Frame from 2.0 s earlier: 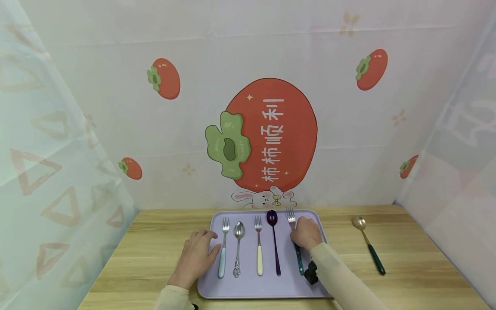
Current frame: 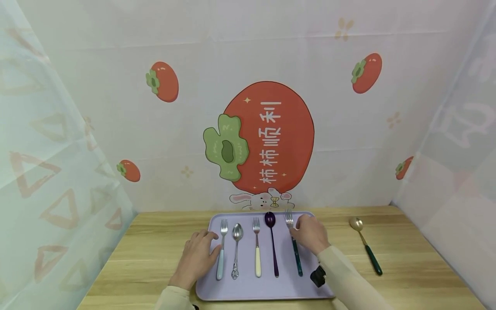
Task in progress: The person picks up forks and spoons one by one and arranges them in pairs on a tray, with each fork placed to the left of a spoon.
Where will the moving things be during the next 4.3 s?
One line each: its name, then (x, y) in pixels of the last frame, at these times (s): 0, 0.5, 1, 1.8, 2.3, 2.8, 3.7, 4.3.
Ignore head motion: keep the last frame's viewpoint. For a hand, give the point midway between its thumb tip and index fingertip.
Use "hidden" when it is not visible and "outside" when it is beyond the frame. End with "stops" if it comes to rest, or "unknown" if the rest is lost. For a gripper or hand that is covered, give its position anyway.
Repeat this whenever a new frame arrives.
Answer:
right hand: (291, 233) (291, 235) (297, 236) (316, 235) (329, 237) (344, 239) (361, 247) (364, 250)

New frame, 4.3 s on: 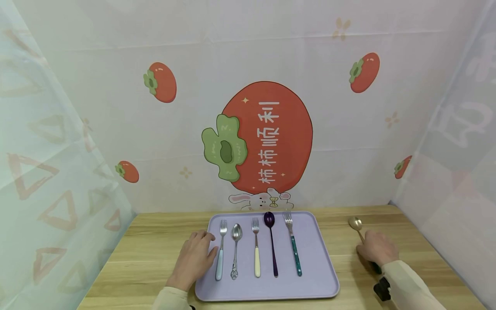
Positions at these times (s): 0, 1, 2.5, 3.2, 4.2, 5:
gold spoon with green handle: (365, 245) (366, 245) (366, 242) (364, 239) (355, 233) (341, 231)
right hand: (363, 249) (366, 249) (364, 247) (367, 247) (355, 238) (339, 237)

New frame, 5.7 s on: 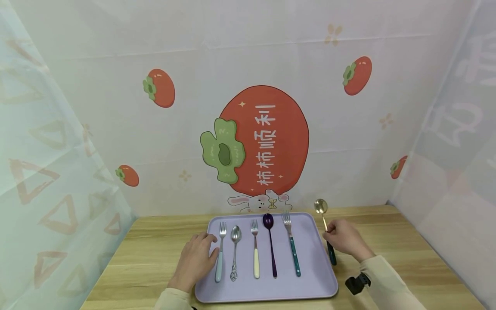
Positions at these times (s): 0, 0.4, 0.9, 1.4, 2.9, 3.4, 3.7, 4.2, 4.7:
gold spoon with green handle: (327, 232) (320, 235) (313, 239) (311, 242) (311, 245) stops
right hand: (323, 237) (316, 239) (310, 244) (309, 247) (308, 250) stops

